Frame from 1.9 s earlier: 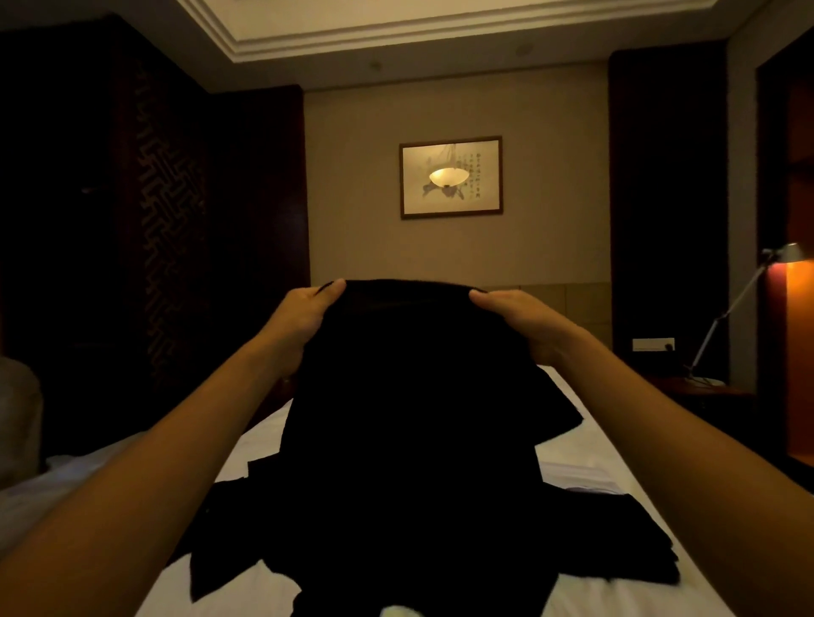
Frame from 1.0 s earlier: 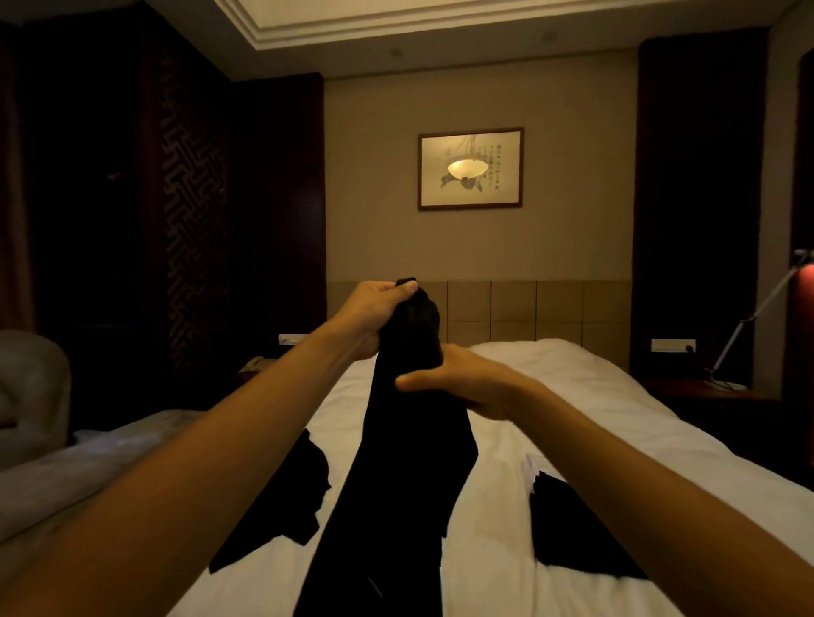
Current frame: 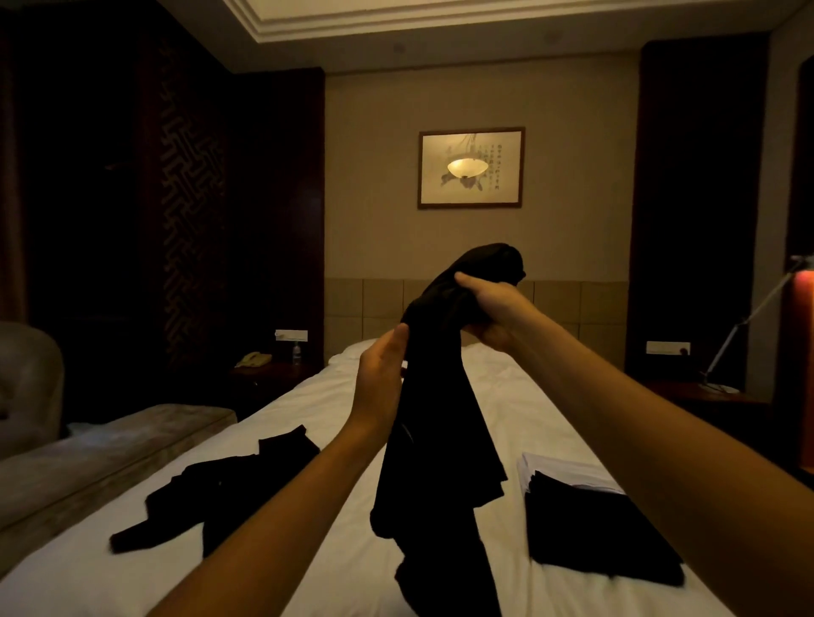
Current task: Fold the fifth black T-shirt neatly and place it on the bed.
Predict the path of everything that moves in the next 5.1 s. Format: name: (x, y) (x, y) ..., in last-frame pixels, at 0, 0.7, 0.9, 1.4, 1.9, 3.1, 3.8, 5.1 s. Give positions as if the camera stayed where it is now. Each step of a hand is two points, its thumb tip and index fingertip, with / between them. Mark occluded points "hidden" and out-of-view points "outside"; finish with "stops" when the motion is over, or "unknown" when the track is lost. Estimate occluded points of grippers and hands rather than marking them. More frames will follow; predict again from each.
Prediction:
black T-shirt with green DESU print: (439, 439) (433, 458) (418, 474) (416, 463) (432, 458) (408, 485) (401, 468) (432, 540)
left hand: (401, 319)/(425, 319) (395, 301)/(418, 328) (397, 279)/(403, 307) (437, 266)/(410, 297) (409, 294)/(437, 348) (363, 262)/(376, 265) (325, 263)/(330, 269) (333, 349)/(338, 365)
right hand: (452, 276)/(450, 284) (479, 316)/(483, 325) (470, 342)/(470, 364) (411, 325)/(398, 338) (450, 269)/(438, 288) (478, 336)/(451, 333) (494, 278)/(478, 286) (527, 338)/(528, 358)

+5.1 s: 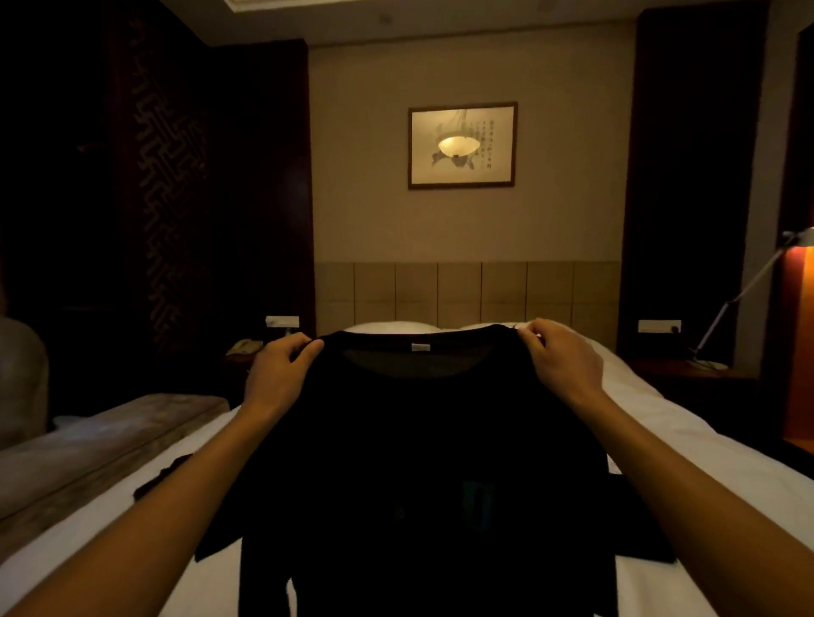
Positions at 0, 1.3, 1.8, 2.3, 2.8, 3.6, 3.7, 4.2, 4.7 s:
black T-shirt with green DESU print: (426, 534) (392, 519) (398, 538) (393, 517) (392, 523) (399, 543) stops
left hand: (318, 338)/(324, 355) (342, 398)/(329, 405) (351, 423)/(340, 430) (364, 433)/(355, 424) (353, 492)/(344, 478) outside/(327, 602) outside outside outside
right hand: (523, 322)/(524, 343) (438, 395)/(448, 403) (433, 420)/(443, 426) (415, 430)/(421, 426) (427, 489)/(432, 481) outside/(452, 600) outside outside outside

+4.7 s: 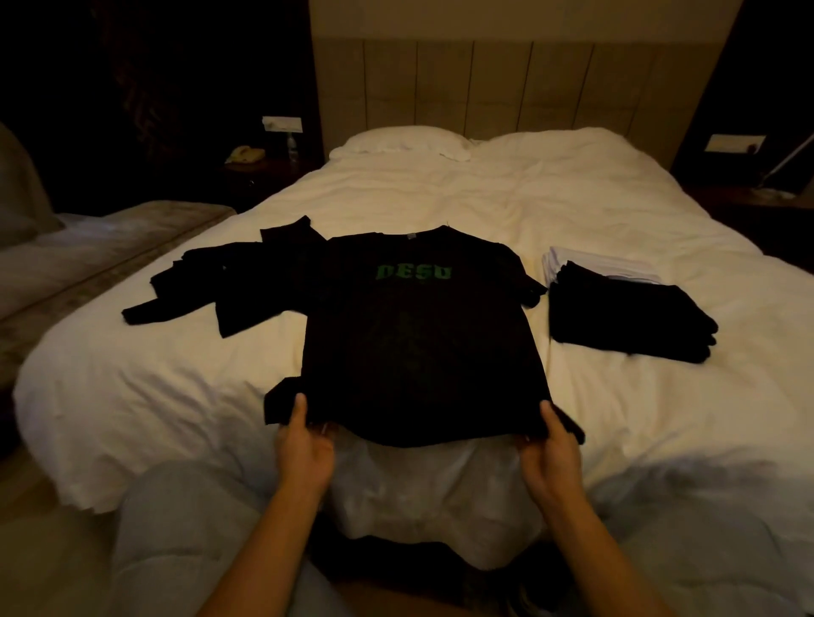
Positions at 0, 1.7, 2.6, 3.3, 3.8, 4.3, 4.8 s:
black T-shirt with green DESU print: (420, 333) (423, 341) (421, 338) (421, 338) (420, 332) (431, 318) (429, 322)
left hand: (303, 397)/(315, 388) (351, 435)/(343, 426) (387, 392)/(403, 412) (471, 299)/(460, 289) (475, 274)/(467, 266) (507, 262)/(503, 252) (513, 265)/(507, 257)
right hand: (537, 404)/(530, 396) (509, 441)/(511, 434) (477, 408)/(465, 416) (510, 289)/(529, 292) (517, 267)/(523, 267) (563, 213)/(578, 202) (578, 239)/(584, 241)

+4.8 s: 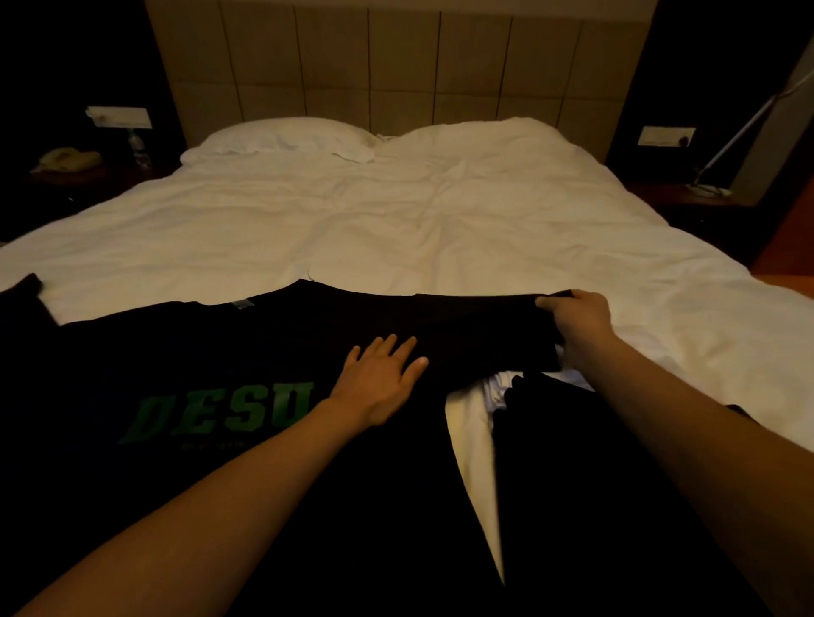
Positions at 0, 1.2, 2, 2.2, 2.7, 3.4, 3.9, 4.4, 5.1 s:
black T-shirt with green DESU print: (254, 509) (261, 495) (274, 483) (273, 488) (238, 530) (238, 530) (238, 530) (220, 498) (220, 476)
left hand: (421, 358)/(412, 335) (301, 339)/(307, 336) (387, 293)/(375, 313) (388, 297)/(382, 305) (332, 386)/(329, 352) outside outside outside outside
right hand: (532, 300)/(543, 302) (399, 352)/(400, 354) (429, 378)/(428, 382) (437, 384)/(443, 366) (396, 382)/(414, 368) (32, 472)/(99, 426) outside outside outside

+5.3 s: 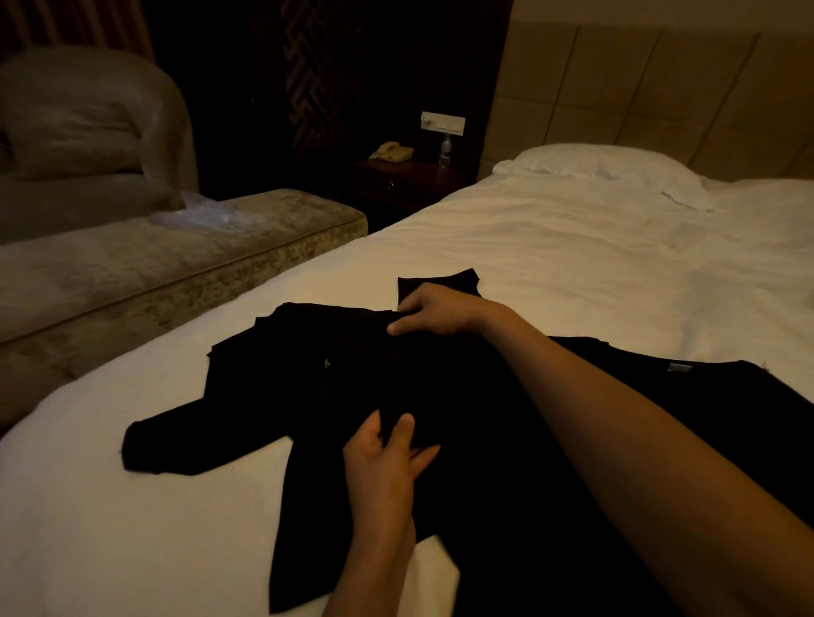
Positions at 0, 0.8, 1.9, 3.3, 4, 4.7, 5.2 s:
black T-shirt with green DESU print: (630, 541) (617, 514) outside (653, 580) outside stops
left hand: (405, 411)/(412, 391) (364, 390)/(351, 379) (631, 481)/(595, 438) (552, 454)/(526, 409) (627, 547)/(603, 489) (658, 549)/(614, 510) (772, 497)/(715, 468)
right hand: (386, 326)/(399, 336) (375, 287)/(373, 294) (705, 376)/(685, 382) (545, 342)/(560, 368) (611, 434)/(621, 406) (660, 469)/(658, 436) (792, 475)/(794, 433)

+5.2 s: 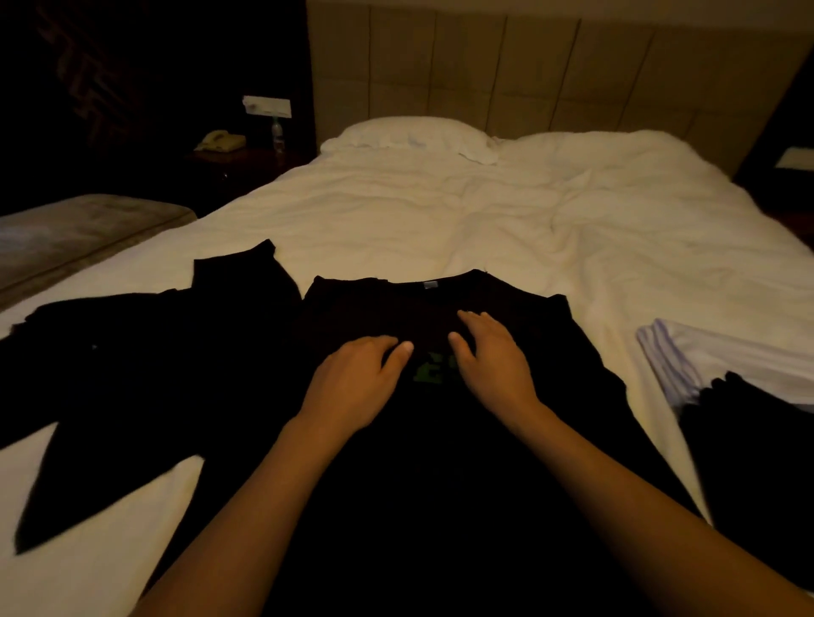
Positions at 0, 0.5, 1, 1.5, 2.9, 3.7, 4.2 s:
black T-shirt with green DESU print: (426, 464) (426, 464) (433, 434) (447, 419) (448, 536) (435, 487) (443, 481)
left hand: (411, 340)/(403, 338) (393, 283)/(377, 274) (377, 267)/(365, 276) (372, 233)/(357, 243) (372, 391)/(359, 382) (356, 322)/(328, 344) (375, 321)/(349, 320)
right hand: (452, 329)/(461, 304) (498, 285)/(518, 267) (485, 282)/(503, 290) (526, 260)/(550, 276) (528, 400)/(523, 395) (517, 341)/(547, 356) (527, 336)/(547, 341)

